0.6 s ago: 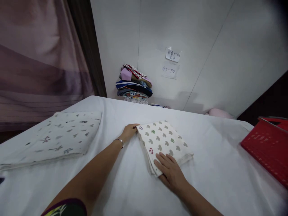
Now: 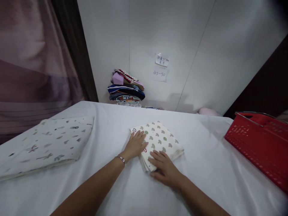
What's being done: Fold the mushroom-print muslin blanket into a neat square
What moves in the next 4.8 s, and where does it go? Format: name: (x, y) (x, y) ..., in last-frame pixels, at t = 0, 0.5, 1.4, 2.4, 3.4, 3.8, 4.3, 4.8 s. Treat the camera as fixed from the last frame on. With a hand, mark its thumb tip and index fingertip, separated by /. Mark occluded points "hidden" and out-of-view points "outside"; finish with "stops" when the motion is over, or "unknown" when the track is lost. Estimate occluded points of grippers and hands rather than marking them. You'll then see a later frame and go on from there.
mushroom-print muslin blanket: (156, 143) (154, 143) (163, 149) (161, 147) (159, 152) (160, 150) (152, 141) (151, 141)
left hand: (147, 143)/(147, 135) (146, 140)/(146, 133) (145, 148)/(142, 141) (150, 143)/(146, 141) (156, 137)/(152, 129) (151, 131)/(145, 128) (146, 123)/(140, 120) (158, 150)/(155, 139)
right hand: (154, 172)/(149, 157) (168, 145)/(168, 138) (166, 138)/(165, 130) (172, 177)/(169, 160) (166, 140)/(171, 133) (172, 137)/(176, 132) (172, 139)/(176, 131) (167, 133)/(167, 129)

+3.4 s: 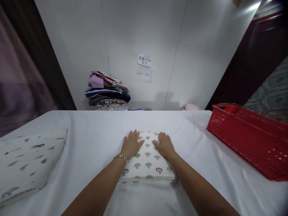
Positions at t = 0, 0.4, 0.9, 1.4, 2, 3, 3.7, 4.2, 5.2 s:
mushroom-print muslin blanket: (148, 156) (148, 154) (140, 146) (138, 146) (143, 156) (148, 167) (146, 169) stops
left hand: (143, 141)/(139, 133) (137, 136)/(131, 133) (131, 128)/(125, 126) (145, 156)/(142, 144) (155, 193)/(155, 166) (144, 211)/(151, 192) (146, 215)/(153, 197) outside/(152, 199) outside/(152, 198)
right hand: (154, 142)/(159, 134) (159, 139)/(163, 132) (159, 140)/(163, 132) (155, 135)/(155, 130) (162, 146)/(163, 150) (153, 175)/(151, 158) (143, 159)/(143, 148) (125, 153)/(128, 142) (136, 151)/(137, 142)

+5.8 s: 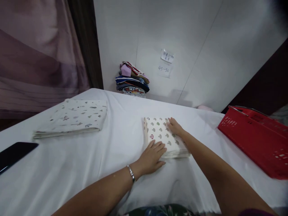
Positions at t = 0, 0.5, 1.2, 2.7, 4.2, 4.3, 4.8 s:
mushroom-print muslin blanket: (164, 136) (166, 136) (166, 137) (156, 126) stops
left hand: (164, 162)/(167, 149) (152, 138)/(147, 132) (151, 140)/(147, 132) (147, 119)/(136, 116) (155, 135)/(155, 137) stops
right hand: (168, 124)/(169, 120) (175, 131)/(177, 128) (179, 134)/(174, 132) (170, 126)/(172, 121) (167, 136)/(165, 138) stops

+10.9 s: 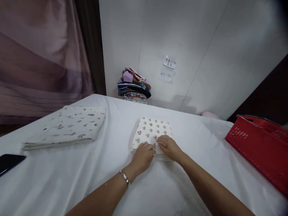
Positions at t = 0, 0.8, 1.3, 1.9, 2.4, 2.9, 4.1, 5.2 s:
mushroom-print muslin blanket: (153, 136) (153, 139) (153, 139) (154, 139) (156, 141) (165, 145) stops
left hand: (153, 155)/(154, 156) (152, 157)/(153, 158) (152, 157)/(153, 158) (151, 156)/(154, 157) (150, 154)/(152, 156) (146, 150)/(151, 151) (145, 151)/(150, 151) (154, 151)/(151, 150)
right hand: (160, 143)/(155, 142) (139, 125)/(140, 119) (138, 124)/(140, 119) (144, 122)/(145, 118) (161, 124)/(165, 125) (177, 136)/(177, 132) (151, 144)/(148, 137) (166, 161)/(159, 151)

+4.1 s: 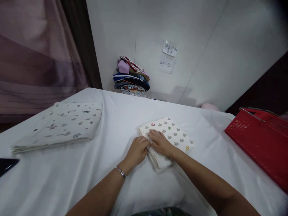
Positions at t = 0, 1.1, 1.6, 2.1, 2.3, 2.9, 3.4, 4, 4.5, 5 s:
mushroom-print muslin blanket: (165, 140) (165, 141) (165, 141) (162, 142) (163, 142) (168, 146) (170, 149) stops
left hand: (145, 148)/(150, 148) (153, 148)/(150, 148) (153, 148)/(150, 147) (153, 148)/(150, 148) (152, 148)/(150, 149) (149, 147)/(140, 134) (146, 145)/(143, 134) (147, 146)/(145, 137) (147, 146)/(147, 139) (149, 162)/(144, 168)
right hand: (151, 141)/(147, 133) (166, 160)/(160, 150) (165, 141)/(162, 131) (164, 127)/(164, 122) (169, 125)/(170, 120) (179, 135)/(180, 135) (184, 141)/(183, 139) (168, 141)/(165, 131) (147, 137)/(145, 130) (147, 137)/(145, 129)

